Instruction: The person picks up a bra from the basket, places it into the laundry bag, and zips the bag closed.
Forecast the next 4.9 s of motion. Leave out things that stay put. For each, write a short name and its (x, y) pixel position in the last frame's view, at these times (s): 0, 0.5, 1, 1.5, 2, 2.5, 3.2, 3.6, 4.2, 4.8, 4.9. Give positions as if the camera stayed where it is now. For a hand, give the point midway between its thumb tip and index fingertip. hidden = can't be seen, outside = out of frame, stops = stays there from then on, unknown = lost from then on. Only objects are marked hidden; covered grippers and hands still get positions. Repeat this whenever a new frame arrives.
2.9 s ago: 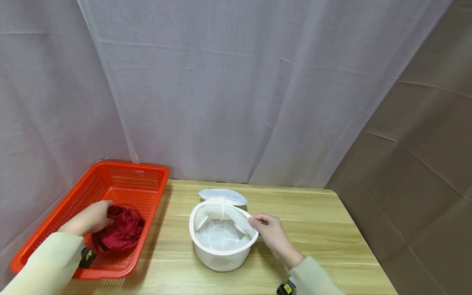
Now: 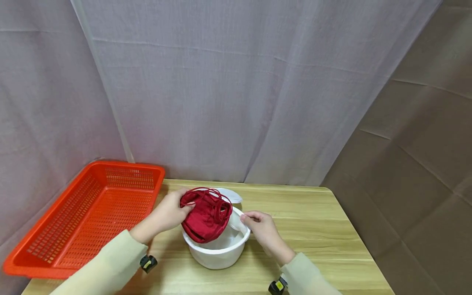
red bra: (206, 216) (212, 223) (216, 227) (213, 233) stops
left hand: (204, 199) (210, 206) (215, 212) (214, 218) (216, 218) (210, 206) (201, 205) (200, 207) (199, 208) (200, 204) (201, 202)

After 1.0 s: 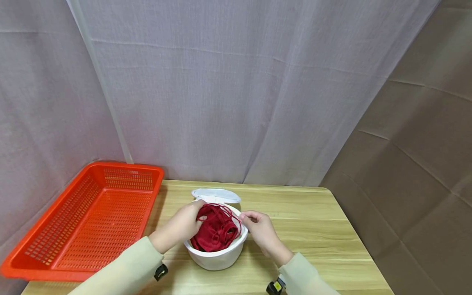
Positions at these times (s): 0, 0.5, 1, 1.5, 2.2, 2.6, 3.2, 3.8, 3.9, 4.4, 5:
left hand: (215, 213) (213, 218) (215, 219) (209, 207) (200, 206) (199, 208) (199, 208) (199, 205) (200, 203) (203, 189) (204, 191)

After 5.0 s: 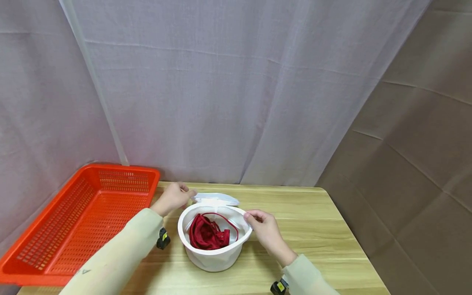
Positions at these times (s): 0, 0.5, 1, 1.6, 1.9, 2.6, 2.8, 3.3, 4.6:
left hand: (201, 192) (203, 196) (205, 190) (205, 185) (203, 182) (202, 183) (201, 183) (200, 184) (211, 204)

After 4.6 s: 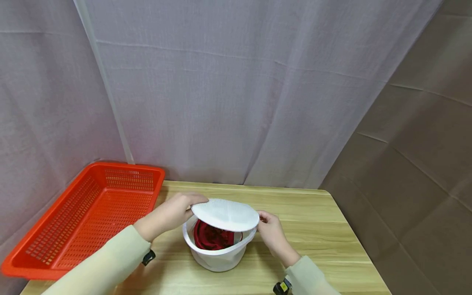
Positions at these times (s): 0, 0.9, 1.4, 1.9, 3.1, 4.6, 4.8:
white mesh laundry bag: (220, 234) (219, 234) (220, 234) (219, 235) (217, 237) (214, 240) (213, 241)
right hand: (258, 215) (258, 214) (258, 214) (257, 214) (250, 216) (242, 213) (241, 216)

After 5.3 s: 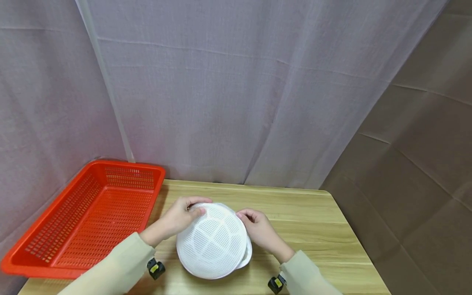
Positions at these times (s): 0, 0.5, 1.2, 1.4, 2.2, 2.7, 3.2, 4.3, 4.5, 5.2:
right hand: (245, 216) (247, 212) (245, 207) (243, 207) (237, 208) (238, 208) (236, 210) (240, 211) stops

